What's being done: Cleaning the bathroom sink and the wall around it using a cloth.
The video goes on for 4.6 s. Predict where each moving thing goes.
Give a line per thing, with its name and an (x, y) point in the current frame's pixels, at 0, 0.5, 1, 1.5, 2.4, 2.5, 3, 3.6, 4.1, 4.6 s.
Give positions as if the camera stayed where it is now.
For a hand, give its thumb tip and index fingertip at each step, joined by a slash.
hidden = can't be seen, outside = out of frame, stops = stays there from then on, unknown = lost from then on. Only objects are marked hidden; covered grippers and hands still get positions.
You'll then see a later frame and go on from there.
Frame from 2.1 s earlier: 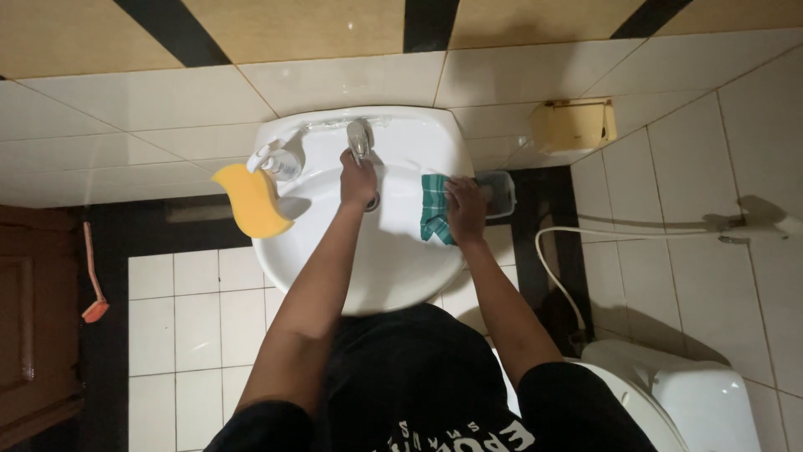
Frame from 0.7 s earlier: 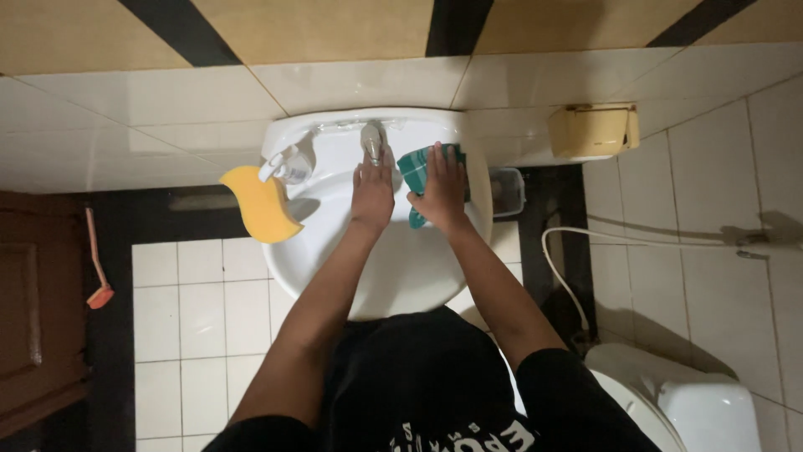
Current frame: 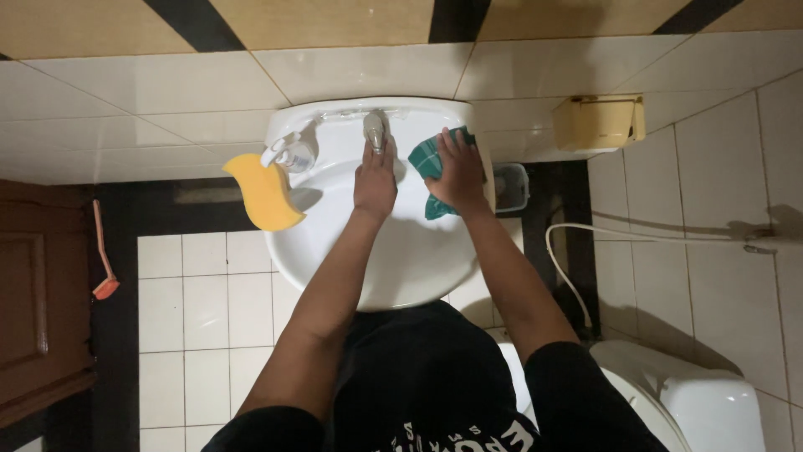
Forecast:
green checked cloth: (439, 168) (420, 159) (447, 179) (452, 184) (456, 200) (454, 210) (403, 277) (411, 268) (426, 238) (420, 252)
left hand: (389, 173)/(389, 143) (390, 171)/(387, 141) (390, 171)/(396, 147) (389, 169)/(395, 149) (392, 174)/(399, 154) (392, 174)/(399, 154) (388, 175)/(395, 158) (386, 177)/(392, 161) (385, 177)/(391, 162) (341, 265)/(342, 260)
right hand: (429, 179)/(438, 136) (396, 170)/(409, 127) (434, 183)/(459, 146) (442, 193)/(465, 154) (451, 210)/(475, 167) (451, 220)/(473, 178) (384, 280)/(395, 260) (389, 278)/(411, 243) (403, 244)/(430, 211) (399, 265)/(412, 232)

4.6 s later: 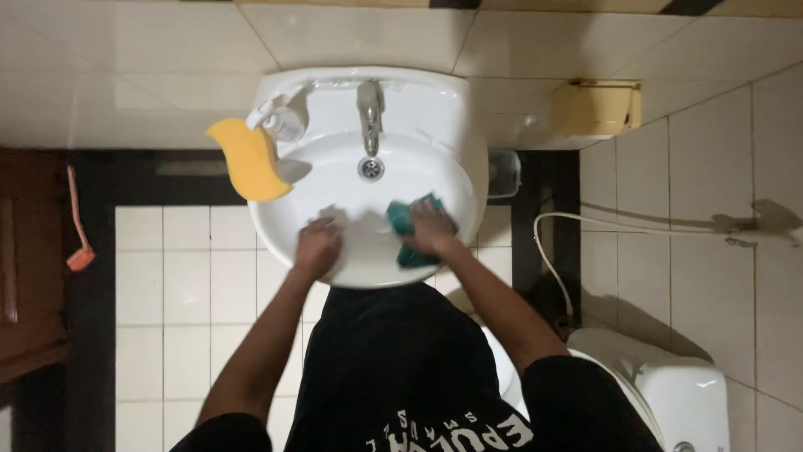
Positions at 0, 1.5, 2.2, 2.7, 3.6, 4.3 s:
green checked cloth: (418, 230) (395, 226) stops
white spray bottle: (279, 121) (291, 121) (374, 119) (435, 80) (438, 102) (451, 117)
left hand: (338, 237)/(339, 232) (315, 239)/(305, 232) (319, 238)/(314, 232) stops
right hand: (397, 240)/(411, 207) (284, 148)/(296, 104) (378, 121)/(377, 108) (408, 87)/(447, 66) (413, 136)/(465, 118) (428, 118)/(469, 108)

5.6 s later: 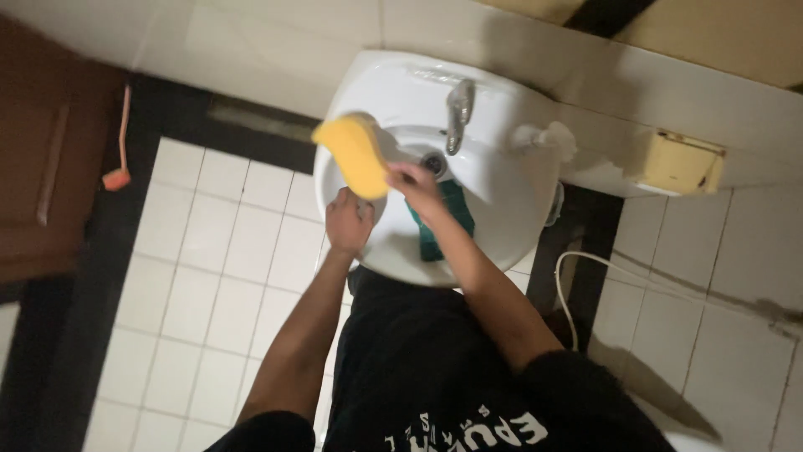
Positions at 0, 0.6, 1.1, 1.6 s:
yellow wavy sponge: (353, 156) (465, 215) (462, 213) (472, 206)
left hand: (370, 208)/(362, 191) (441, 169)/(443, 179) (438, 167)/(450, 179) (445, 181)/(449, 188)
right hand: (384, 177)/(390, 167) (489, 241)/(491, 236) (498, 230)/(491, 217) (523, 194)/(509, 211)

